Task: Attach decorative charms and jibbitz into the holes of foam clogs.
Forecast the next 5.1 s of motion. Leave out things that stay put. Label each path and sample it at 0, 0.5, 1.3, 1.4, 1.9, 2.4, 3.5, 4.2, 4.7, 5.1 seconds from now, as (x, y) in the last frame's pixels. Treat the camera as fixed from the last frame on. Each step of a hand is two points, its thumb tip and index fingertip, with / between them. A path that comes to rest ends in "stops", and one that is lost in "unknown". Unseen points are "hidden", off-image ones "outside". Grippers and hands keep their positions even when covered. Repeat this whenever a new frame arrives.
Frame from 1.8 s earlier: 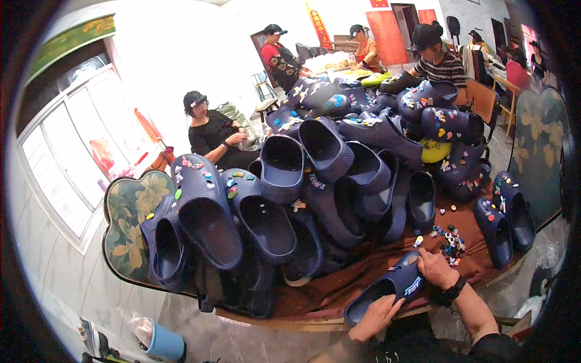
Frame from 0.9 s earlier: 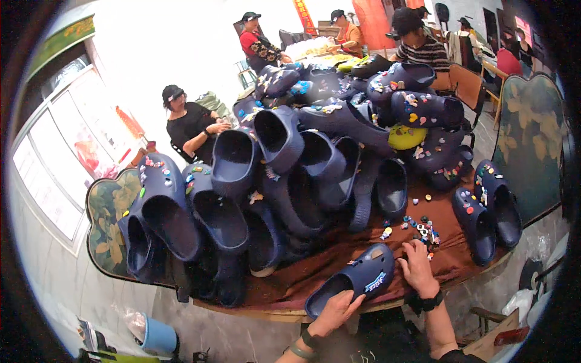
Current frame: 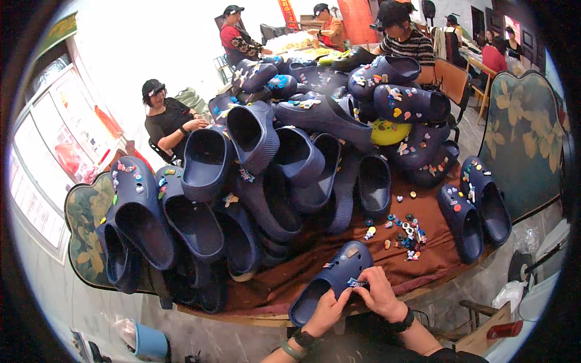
navy foam clog with Alice decoration: (331, 281) (336, 278) (341, 283) (342, 281) (346, 283) (345, 286) (347, 276) (339, 283) stops
blue Alice banner charm: (354, 283) (361, 286) (390, 236) stops
left hand: (349, 290)/(348, 289) (352, 284)/(354, 284) (347, 306)/(318, 276) (348, 306)/(317, 274) (350, 300)/(323, 272) (349, 303)/(321, 274) (345, 303)/(317, 272) (348, 301)/(319, 273) stops
right hand: (355, 290)/(359, 279) (362, 287)/(364, 283) (355, 263)/(349, 249) (352, 260)/(347, 249) (343, 251)/(354, 251) (342, 250)/(354, 251) (361, 232)/(366, 232) (328, 265)/(331, 264) (323, 261)/(335, 262) (327, 255)/(337, 259)

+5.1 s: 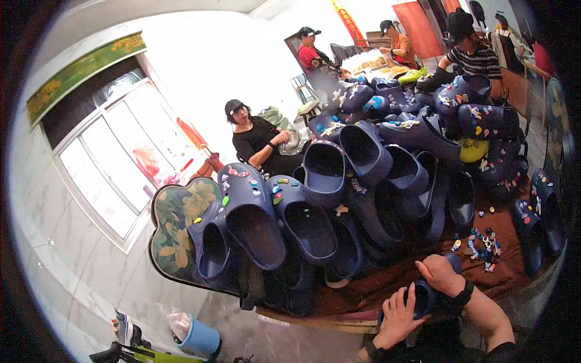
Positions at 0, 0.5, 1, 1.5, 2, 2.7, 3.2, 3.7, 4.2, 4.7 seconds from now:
navy foam clog with Alice decoration: (422, 294) (430, 285) (426, 293) (424, 294) (422, 292) (422, 296) (423, 297) (421, 294) (427, 285) (425, 288)
right hand: (417, 266)/(424, 271) (450, 243)/(452, 240) (433, 270)/(431, 264) (431, 261)/(434, 261) (435, 271)/(437, 265) (426, 278)/(428, 276) (425, 277)/(425, 276) (420, 280)/(419, 273) (462, 256)/(458, 251) (440, 267)/(440, 263)

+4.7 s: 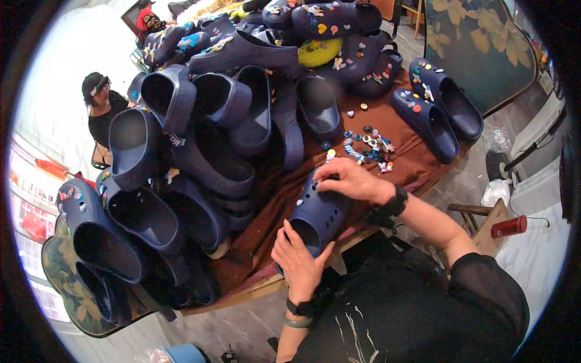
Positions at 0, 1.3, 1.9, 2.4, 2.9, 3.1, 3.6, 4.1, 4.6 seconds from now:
left hand: (330, 243)/(286, 221) (331, 243)/(286, 221) (330, 243)/(286, 221) (329, 241)/(283, 222) (328, 241)/(282, 222) (328, 241)/(282, 222) (335, 236)/(291, 221) (336, 235)/(293, 219) (338, 227)/(327, 226)
right hand: (322, 187)/(320, 183) (327, 202)/(322, 193) (316, 196)/(313, 180) (336, 155)/(339, 150) (349, 161)/(342, 155) (341, 188)/(336, 179) (340, 218)/(337, 214) (343, 220)/(340, 211) (344, 219)/(341, 209)

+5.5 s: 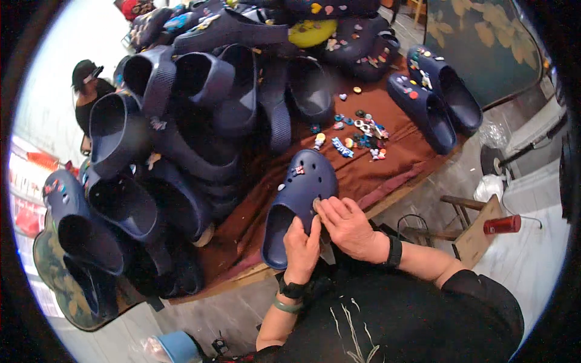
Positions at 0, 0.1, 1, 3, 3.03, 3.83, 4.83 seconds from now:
blue Alice banner charm: (342, 147) (342, 147) (338, 145) (312, 165) stops
left hand: (317, 218)/(309, 226) (316, 220)/(309, 227) (311, 234)/(266, 217) (316, 233)/(268, 209) (315, 233)/(268, 209) (314, 231)/(266, 207) (311, 229)/(264, 207)
right hand: (331, 229)/(319, 204) (329, 228)/(318, 204) (339, 154)/(342, 147) (314, 170)/(311, 148) (315, 172)/(311, 151) (345, 135)/(344, 129) (332, 190)/(324, 173)

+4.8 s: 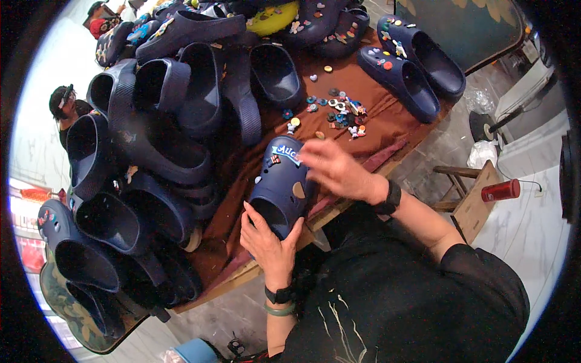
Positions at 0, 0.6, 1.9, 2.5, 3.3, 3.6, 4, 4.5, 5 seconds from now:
tan shield-shaped charm: (299, 190) (301, 196) (295, 202) hidden hidden hidden (305, 191) (298, 195) (291, 201)
left hand: (297, 219)/(245, 203) (299, 220)/(247, 203) (296, 220)/(246, 204) (310, 218)/(257, 203) (306, 188)/(299, 190) (310, 194)/(303, 193) (310, 191)/(300, 193) (305, 194)/(290, 197) (292, 200)/(284, 204)
right hand: (313, 175)/(301, 159) (306, 203)/(305, 190) (303, 202)/(300, 196) (301, 193)/(303, 187) (310, 180)/(310, 174) (311, 187)/(314, 180) (340, 152)/(331, 142) (338, 161)/(324, 149) (346, 149)/(346, 144)

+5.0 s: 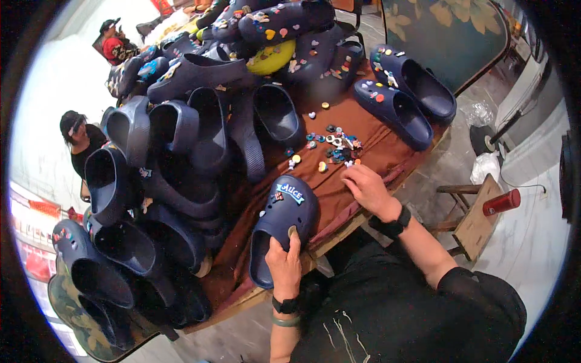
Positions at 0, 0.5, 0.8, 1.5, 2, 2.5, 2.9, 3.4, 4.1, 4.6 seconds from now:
navy foam clog with Alice decoration: (283, 227) (283, 222) (284, 222) (281, 221) (288, 227) (138, 213) (79, 219) stops
navy foam clog with colorful charms: (394, 113) (394, 113) (394, 113) (394, 113) (394, 113) (394, 113) (394, 113) (390, 111) (281, 220) (268, 242)
small orange and yellow charm: (322, 167) (310, 198) (301, 219) (300, 220) (306, 214) (306, 214) hidden hidden hidden hidden
left hand: (295, 230)/(288, 234) (302, 252)/(253, 230) (303, 249)/(257, 224) (306, 251)/(261, 224) (267, 249)/(260, 249) (162, 275)/(157, 257) (94, 246)/(74, 233) (93, 244)/(68, 249) (317, 253)/(262, 223) (262, 274)/(245, 243)
right hand: (344, 181)/(344, 177) (313, 198)/(313, 192) (304, 225)/(302, 217) (322, 226)/(299, 220) (330, 230)/(311, 217) (352, 222)/(343, 212) (347, 236)/(339, 229) (397, 141)/(406, 130) (313, 269)/(322, 259) (289, 175)/(285, 168)

